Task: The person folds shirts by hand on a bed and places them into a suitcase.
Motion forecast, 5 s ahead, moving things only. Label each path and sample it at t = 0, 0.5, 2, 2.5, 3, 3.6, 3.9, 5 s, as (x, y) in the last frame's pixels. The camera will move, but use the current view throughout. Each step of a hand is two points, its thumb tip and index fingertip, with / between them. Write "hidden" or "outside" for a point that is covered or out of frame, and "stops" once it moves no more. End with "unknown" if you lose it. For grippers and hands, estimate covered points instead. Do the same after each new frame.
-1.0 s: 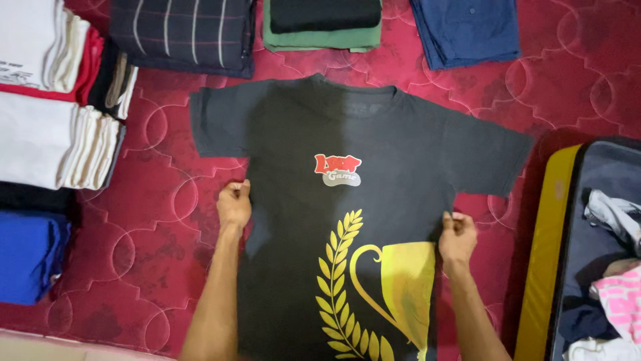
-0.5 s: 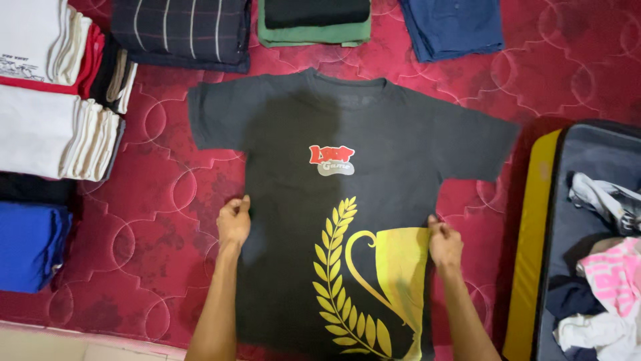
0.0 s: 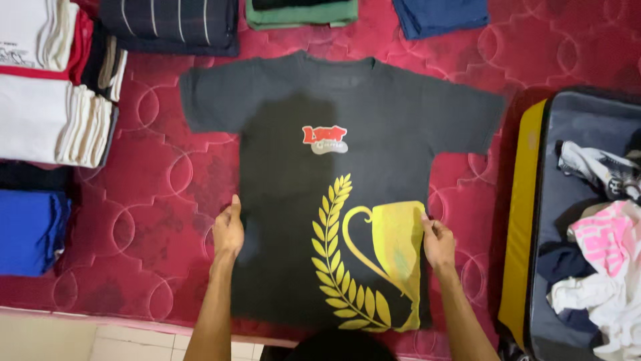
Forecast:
dark gray T-shirt with gold trophy print: (333, 187) (337, 201) (338, 228) (347, 232) (357, 207) (352, 190) (357, 187) (345, 186)
left hand: (235, 200)/(242, 219) (239, 236)/(240, 250) (243, 322)/(234, 323) (258, 329)/(246, 309) (370, 258)/(359, 229) (381, 229)/(368, 200) (395, 200)/(377, 181) (385, 104)/(376, 110)
right hand: (427, 218)/(426, 231) (428, 250)/(429, 258) (425, 331)/(439, 329) (429, 327)/(449, 315) (464, 226)/(471, 224) (497, 148)/(496, 155) (487, 131)/(488, 134) (434, 199)/(440, 194)

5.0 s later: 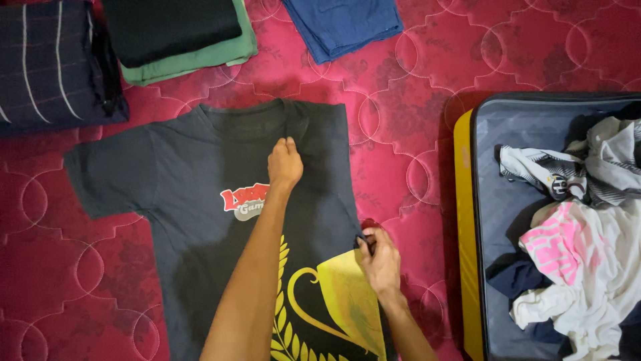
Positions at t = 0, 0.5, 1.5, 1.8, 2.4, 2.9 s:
dark gray T-shirt with gold trophy print: (262, 248) (262, 247) (241, 248) (235, 250) (233, 249) (241, 252)
left hand: (293, 141)/(289, 146) (292, 141)/(272, 138) (194, 95)/(211, 108) (174, 104)/(194, 115) (154, 125)/(157, 115) (152, 149)/(146, 137)
right hand: (361, 241)/(367, 233) (350, 246)/(355, 238) (278, 257)/(281, 236) (256, 261)/(261, 239) (280, 184)/(277, 168) (275, 153)/(275, 118)

